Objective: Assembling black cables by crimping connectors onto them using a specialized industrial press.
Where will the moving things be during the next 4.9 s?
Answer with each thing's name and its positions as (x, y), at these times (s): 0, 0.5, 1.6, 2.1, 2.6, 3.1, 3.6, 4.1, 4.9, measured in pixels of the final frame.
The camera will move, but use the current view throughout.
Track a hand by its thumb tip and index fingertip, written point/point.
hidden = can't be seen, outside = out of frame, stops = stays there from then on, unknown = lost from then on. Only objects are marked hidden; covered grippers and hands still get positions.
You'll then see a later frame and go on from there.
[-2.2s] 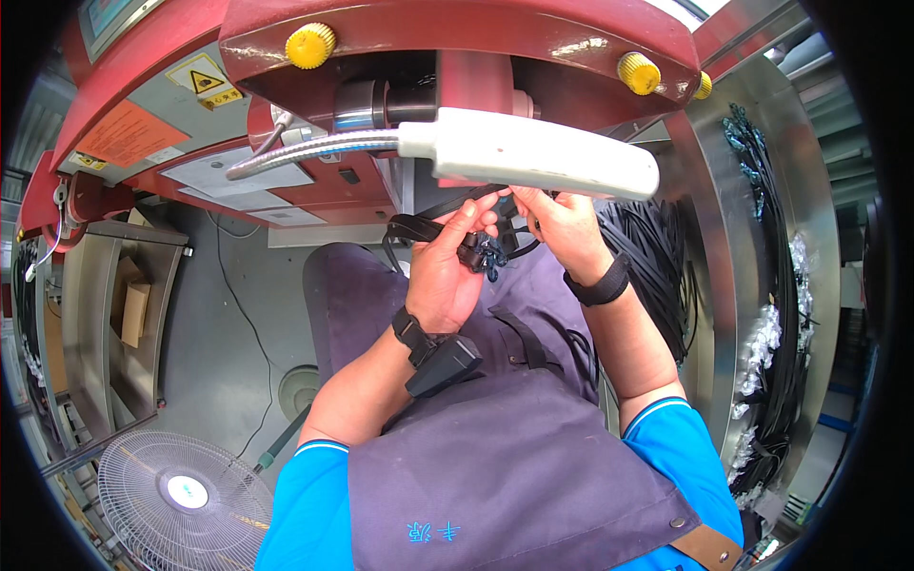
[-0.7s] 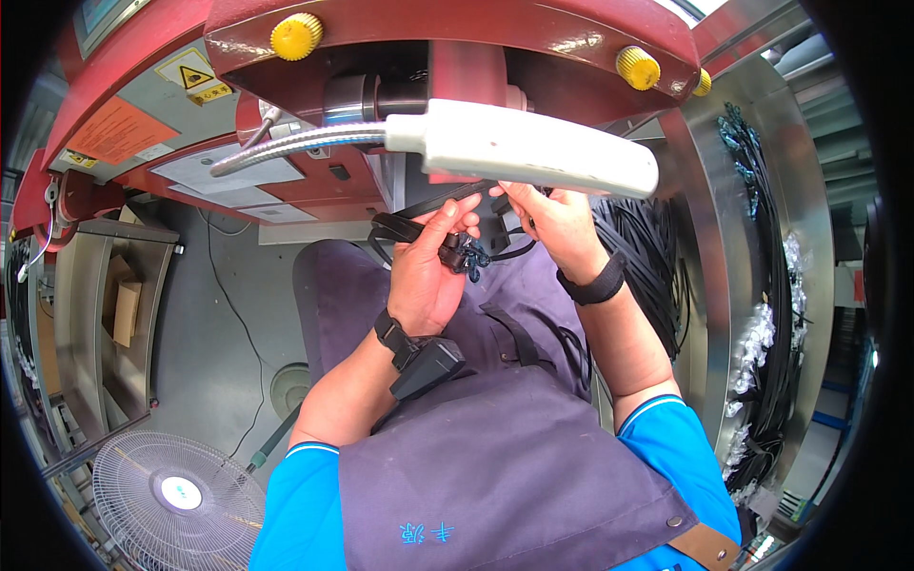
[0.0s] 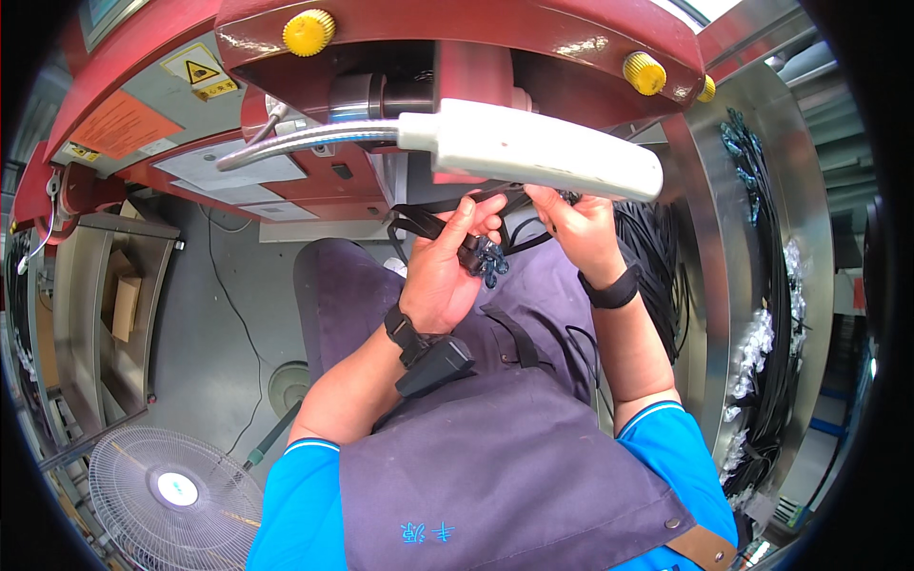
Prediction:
left hand: (467, 201)/(484, 194) (459, 223)/(471, 210) (454, 206)/(469, 194) (458, 205)/(474, 194) (466, 209)/(481, 199) (457, 206)/(472, 198) (467, 202)/(482, 196) (456, 202)/(471, 195) (464, 223)/(469, 207)
right hand: (532, 181)/(527, 181) (511, 241)/(509, 214) (509, 185)/(503, 178) (509, 177)/(506, 181) (521, 187)/(518, 175) (507, 187)/(503, 179) (517, 181)/(518, 179) (510, 178)/(505, 180) (530, 197)/(523, 187)

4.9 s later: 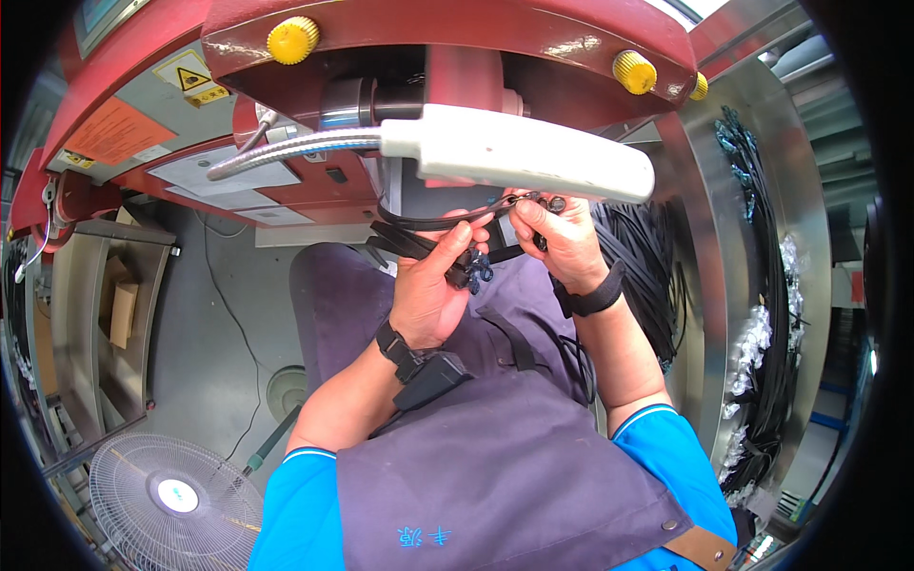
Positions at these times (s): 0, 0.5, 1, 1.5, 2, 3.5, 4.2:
bundle of black straps with metal clips: (468, 254) (465, 257) (463, 251) (470, 249) (494, 269) (463, 251) (459, 249)
left hand: (459, 227)/(463, 211) (451, 227)/(459, 215) (445, 209)/(461, 203) (458, 201)/(473, 200) (492, 236)/(500, 246) (455, 216)/(465, 203) (450, 209)/(469, 200)
right hand: (524, 200)/(517, 190) (519, 211)/(512, 200) (507, 181)/(502, 183) (521, 172)/(526, 166) (513, 173)/(532, 190) (508, 193)/(499, 185) (501, 179)/(494, 178)

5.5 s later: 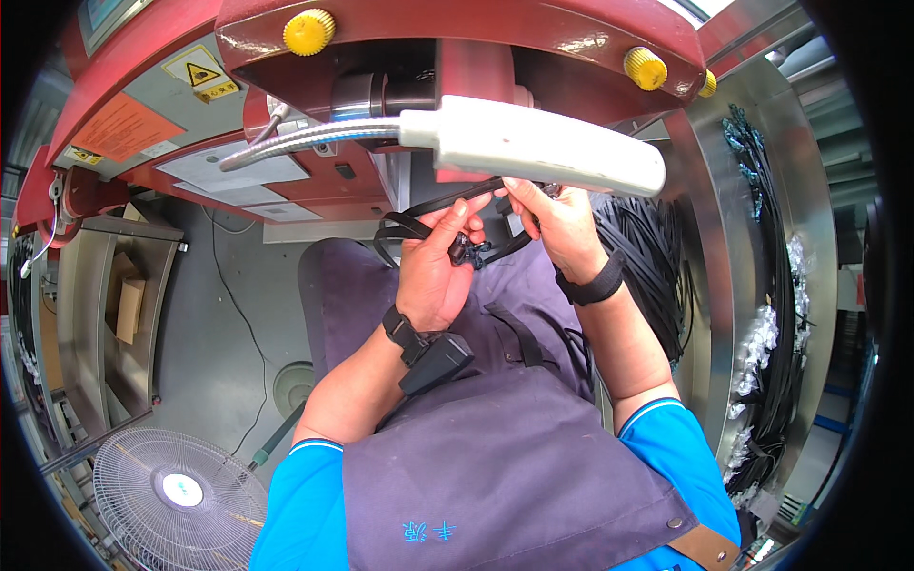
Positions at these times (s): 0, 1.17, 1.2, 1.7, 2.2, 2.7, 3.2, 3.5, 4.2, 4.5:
right hand: (514, 176)/(507, 183) (513, 183)/(506, 190) (512, 183)/(505, 189) (522, 179)/(515, 181) (510, 226)/(514, 205) (514, 190)/(509, 176) (510, 180)/(503, 182) (520, 176)/(513, 176) (516, 180)/(508, 175) (525, 181)/(520, 178)

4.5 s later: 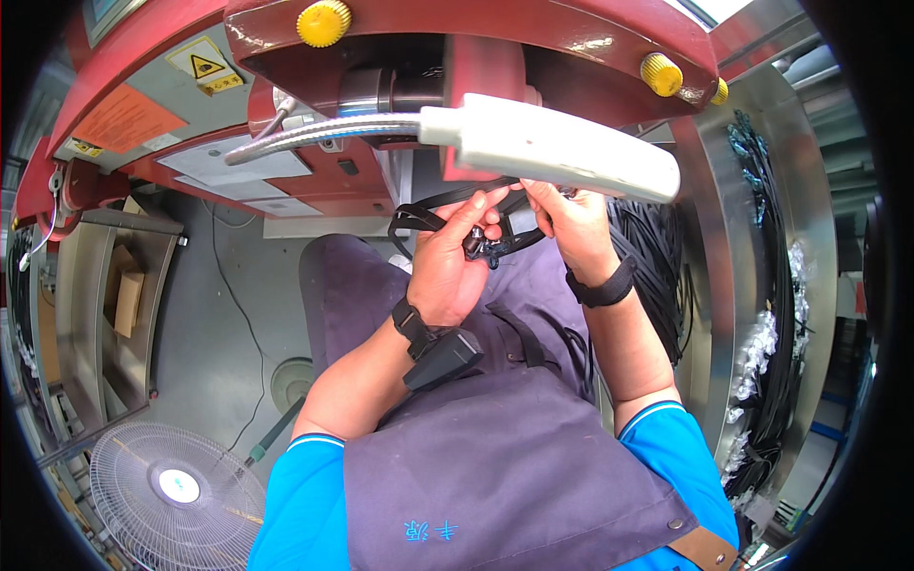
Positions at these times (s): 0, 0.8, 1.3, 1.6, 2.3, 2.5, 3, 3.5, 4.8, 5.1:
bundle of black straps with metal clips: (483, 240) (487, 240) (480, 247) (478, 243) (485, 249) (482, 253) (483, 253) (502, 259) (479, 251) (475, 250)
left hand: (479, 198)/(492, 190) (484, 196)/(497, 193) (475, 209)/(480, 195) (469, 201)/(481, 201) (469, 197)/(493, 193) (473, 210)/(493, 210) (471, 226)/(476, 205) (497, 235)/(511, 231) (450, 222)/(485, 218) (458, 229)/(474, 221)
right hand: (531, 181)/(525, 178) (536, 175)/(534, 177) (534, 196)/(532, 180) (525, 183)/(518, 173) (529, 205)/(526, 189) (518, 235)/(519, 215) (526, 221)/(535, 208) (528, 195)/(549, 207) (501, 246)/(510, 228) (503, 243)/(508, 227)

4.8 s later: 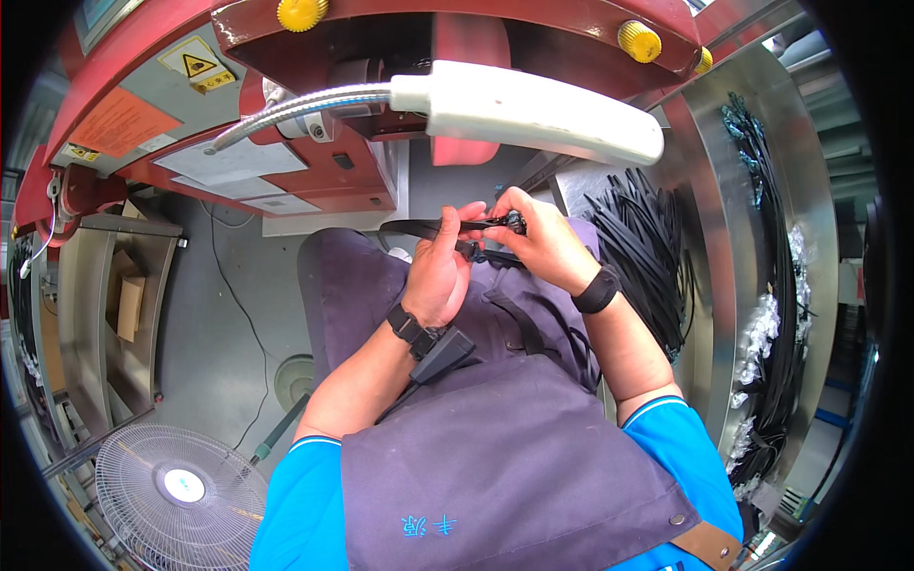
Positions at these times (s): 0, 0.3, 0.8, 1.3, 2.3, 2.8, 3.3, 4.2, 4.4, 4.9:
bundle of black straps with metal clips: (474, 238) (470, 237) (473, 220) (476, 207) (484, 207) (478, 206) (479, 206) (482, 208) (486, 208) (471, 213)
left hand: (444, 210)/(480, 205) (453, 216)/(468, 209) (458, 209)/(467, 195) (457, 189)/(472, 181) (463, 181)/(484, 176) (456, 186)/(478, 180) (460, 183)/(480, 176) (461, 180)/(480, 175) (468, 180)/(491, 180) (450, 194)/(457, 188)
right hand: (496, 233)/(505, 215) (498, 229)/(503, 213) (508, 210)/(508, 194) (513, 169)/(508, 159) (520, 158)/(515, 159) (514, 168)/(509, 154) (515, 160)/(509, 160) (519, 158)/(511, 159) (530, 167)/(526, 161) (502, 214)/(500, 194)

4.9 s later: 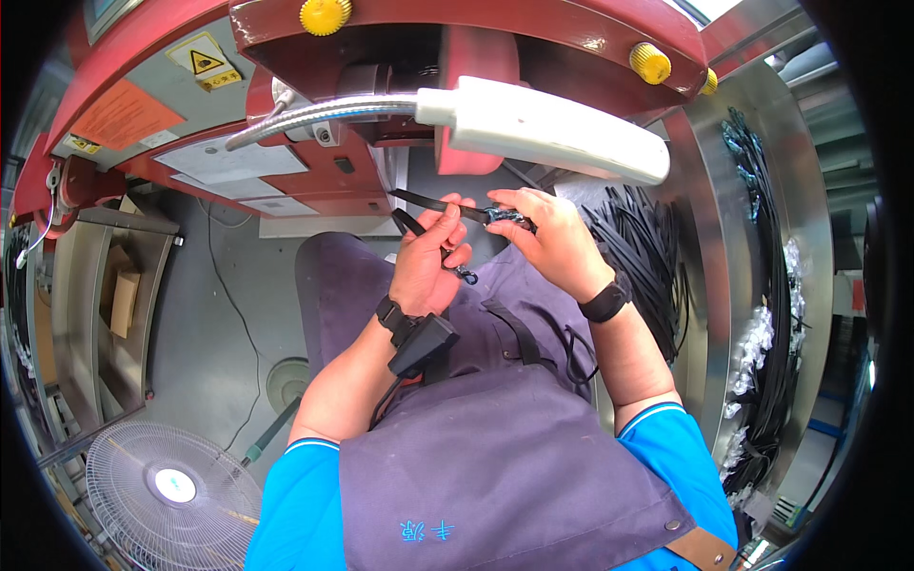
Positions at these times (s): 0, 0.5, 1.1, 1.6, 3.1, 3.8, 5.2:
bundle of black straps with metal clips: (471, 221) (478, 216) (481, 215) (481, 216) (490, 217) (472, 225) (488, 221)
left hand: (451, 203)/(458, 197) (460, 200)/(481, 198) (462, 194)/(482, 189) (462, 194)/(483, 191) (467, 190)/(484, 200) (460, 213)/(472, 205) (464, 194)/(470, 186)
right hand: (502, 224)/(501, 204) (514, 188)/(513, 180) (515, 167)/(510, 168) (515, 170)/(509, 168) (531, 175)/(526, 173) (500, 240)/(502, 221) (529, 163)/(523, 160)

